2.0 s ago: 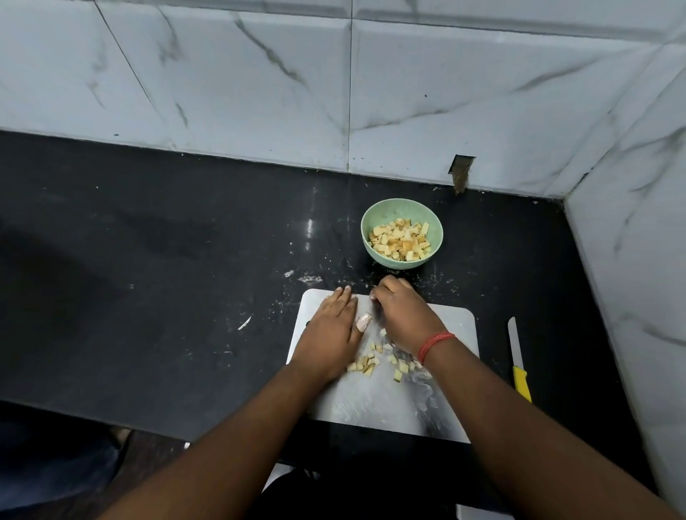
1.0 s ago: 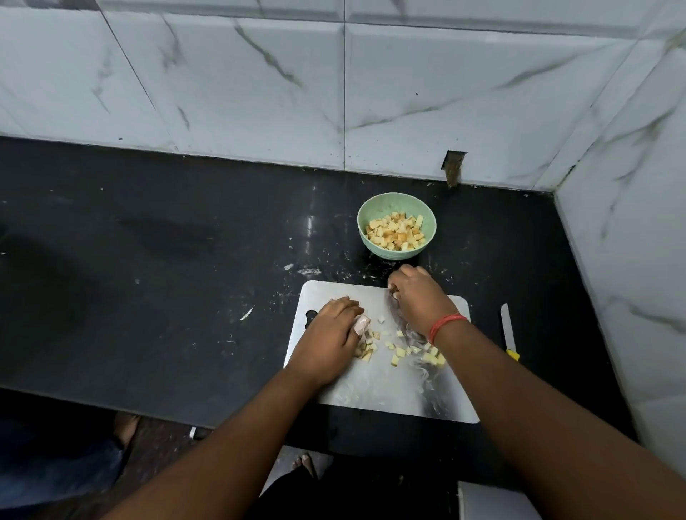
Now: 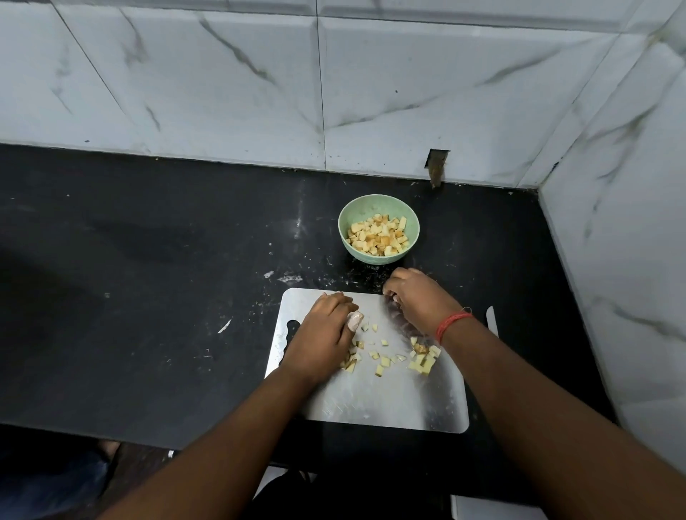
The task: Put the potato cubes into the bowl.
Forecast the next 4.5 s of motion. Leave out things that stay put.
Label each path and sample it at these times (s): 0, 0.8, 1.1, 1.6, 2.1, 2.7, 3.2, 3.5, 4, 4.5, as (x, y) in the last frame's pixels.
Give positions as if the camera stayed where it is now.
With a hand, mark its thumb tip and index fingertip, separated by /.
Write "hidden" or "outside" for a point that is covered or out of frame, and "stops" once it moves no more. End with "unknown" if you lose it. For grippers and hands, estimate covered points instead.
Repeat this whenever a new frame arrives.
diced potato cubes: (388, 359) (388, 359) (388, 359) (373, 358) (361, 351) (354, 355) (365, 352) (366, 343) (386, 222) (361, 342)
left hand: (355, 313)/(354, 309) (360, 312)/(359, 309) (355, 319)/(357, 313) (362, 312)/(362, 292) (352, 375)/(336, 329) (341, 366)/(336, 352) (353, 352)/(346, 346) (356, 332)/(349, 338) (378, 223)/(376, 226) (368, 238)/(367, 238)
right hand: (409, 300)/(385, 294) (401, 300)/(392, 293) (399, 335)/(389, 326) (378, 330)/(367, 306) (375, 360)/(379, 325) (368, 357)/(357, 342) (376, 339)/(367, 334) (379, 333)/(374, 329) (400, 221)/(385, 212) (406, 244)/(388, 237)

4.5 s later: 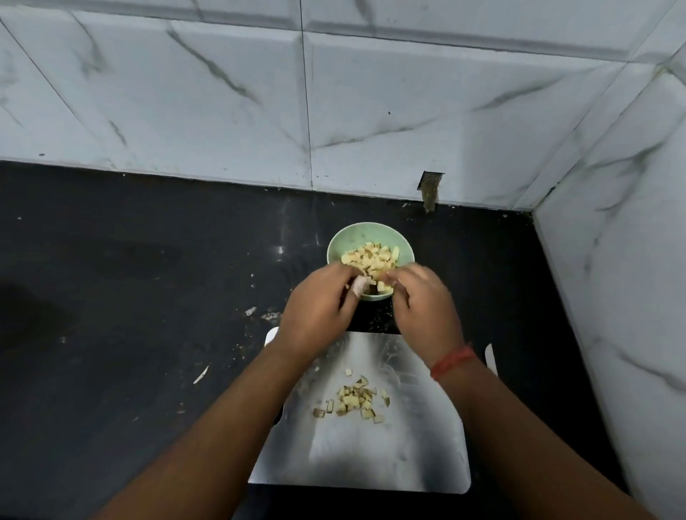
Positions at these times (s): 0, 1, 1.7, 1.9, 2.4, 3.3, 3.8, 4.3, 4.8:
diced potato cubes: (355, 399) (348, 395) (347, 398) (356, 391) (375, 270) (354, 393) stops
left hand: (361, 280)/(360, 277) (330, 399)/(330, 376) (333, 391)/(334, 389) (338, 388)/(337, 388) (369, 268)/(363, 268) (336, 353)/(333, 335) (344, 406)/(339, 367) (337, 393)/(343, 380) (336, 391)/(340, 388)
right hand: (403, 285)/(382, 277) (361, 398)/(346, 362) (368, 397)/(350, 390) (367, 387)/(356, 383) (383, 276)/(384, 265) (365, 345)/(347, 324) (368, 405)/(357, 369) (365, 397)/(350, 376) (363, 391)/(356, 392)

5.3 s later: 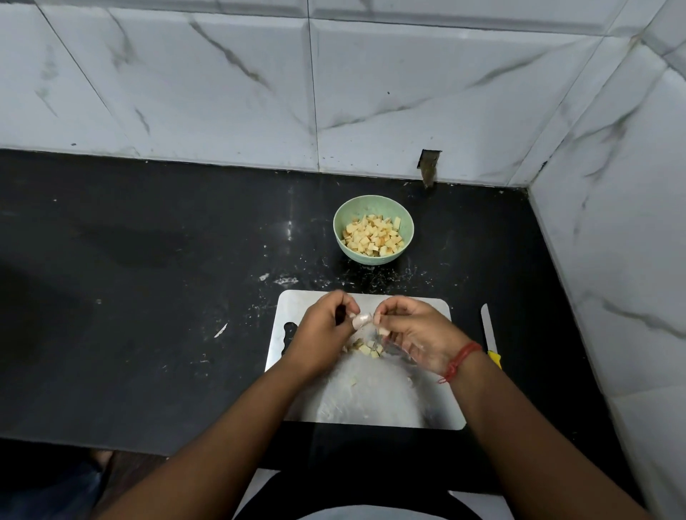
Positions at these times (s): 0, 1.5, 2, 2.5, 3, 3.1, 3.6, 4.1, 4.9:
diced potato cubes: (368, 325) (365, 343) (353, 348) (350, 344) (358, 342) (360, 333) (378, 227) (373, 235) (373, 235)
left hand: (364, 318)/(355, 316) (347, 352)/(343, 327) (338, 349)/(340, 347) (343, 343)/(342, 344) (340, 342)/(344, 334) (345, 335)/(346, 332) (368, 218)/(372, 214) (350, 294)/(351, 289) (333, 353)/(338, 348)
right hand: (373, 324)/(375, 316) (369, 359)/(373, 329) (371, 355)/(354, 342) (361, 348)/(357, 349) (372, 338)/(365, 334) (374, 332)/(373, 326) (396, 225)/(380, 219) (391, 261)/(383, 258) (401, 379)/(371, 360)

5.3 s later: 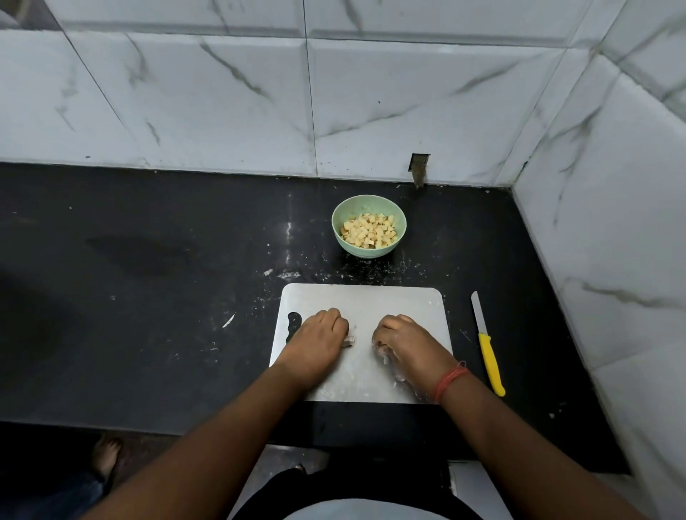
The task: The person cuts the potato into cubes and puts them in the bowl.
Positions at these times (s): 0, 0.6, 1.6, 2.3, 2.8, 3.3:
left hand: (334, 336)/(337, 337) (360, 299)/(353, 305) (343, 299)/(339, 293) (345, 333)/(337, 318) (335, 323)/(338, 308) (355, 236)/(361, 224)
right hand: (392, 349)/(376, 348) (379, 314)/(382, 307) (378, 315)/(370, 314) (394, 368)/(379, 360) (387, 353)/(377, 350) (388, 247)/(383, 236)

